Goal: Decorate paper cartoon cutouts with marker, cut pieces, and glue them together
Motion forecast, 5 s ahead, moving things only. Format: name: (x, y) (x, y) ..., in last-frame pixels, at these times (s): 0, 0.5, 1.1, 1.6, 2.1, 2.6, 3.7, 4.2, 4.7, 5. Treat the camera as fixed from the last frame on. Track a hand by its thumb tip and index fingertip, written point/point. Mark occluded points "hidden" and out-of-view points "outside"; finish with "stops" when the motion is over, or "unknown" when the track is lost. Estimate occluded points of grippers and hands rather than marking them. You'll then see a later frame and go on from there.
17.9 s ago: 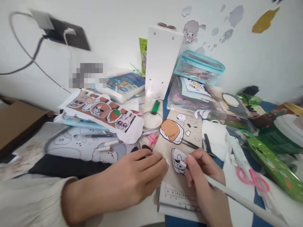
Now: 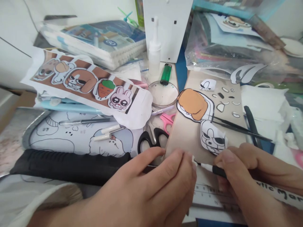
white acrylic marker with black grip: hidden hidden (269, 185) (269, 185) (262, 182) (261, 181) (262, 183) (263, 184) (264, 183) (271, 184)
left hand: (181, 196)/(195, 175) (183, 197)/(194, 175) (183, 197)/(193, 179) (183, 193)/(191, 174) (185, 195)/(191, 176) (184, 194)/(189, 176) (185, 195)/(191, 176) (186, 194)/(191, 176) (187, 194)/(190, 178) (190, 201)/(197, 178)

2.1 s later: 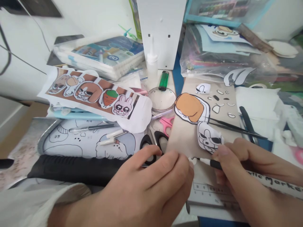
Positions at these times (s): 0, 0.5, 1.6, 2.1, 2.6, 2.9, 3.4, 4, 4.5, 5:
white acrylic marker with black grip: (255, 177) (254, 177) (254, 178) (255, 179) (257, 178) (263, 178) (258, 178) (255, 176) (253, 175) (259, 178)
left hand: (184, 191)/(190, 175) (182, 190)/(189, 175) (184, 191)/(190, 175) (184, 190)/(190, 174) (185, 190)/(189, 177) (189, 198)/(196, 176) (186, 191)/(190, 178) (185, 196)/(193, 185) (182, 191)/(191, 183) (188, 200)/(195, 184)
right hand: (220, 149)/(221, 171) (216, 149)/(220, 172) (217, 151)/(223, 176) (216, 150)/(225, 178) (219, 150)/(230, 179) (218, 147)/(230, 176) (217, 146)/(234, 179) (218, 149)/(224, 175) (218, 149)/(222, 172) (221, 148)/(230, 176)

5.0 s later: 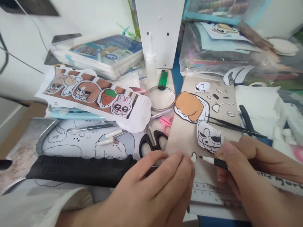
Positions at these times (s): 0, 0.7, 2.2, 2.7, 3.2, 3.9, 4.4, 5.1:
white acrylic marker with black grip: (259, 177) (256, 176) (252, 175) (259, 178) (257, 178) (255, 178) (257, 178) (260, 178)
left hand: (188, 199)/(194, 183) (186, 182)/(193, 168) (184, 177)/(191, 170) (184, 184)/(196, 174) (185, 188)/(191, 176) (188, 193)/(193, 179) (186, 188)/(191, 177) (191, 196)/(197, 176)
right hand: (220, 147)/(230, 175) (223, 148)/(232, 180) (215, 149)/(216, 159) (221, 150)/(224, 167) unknown

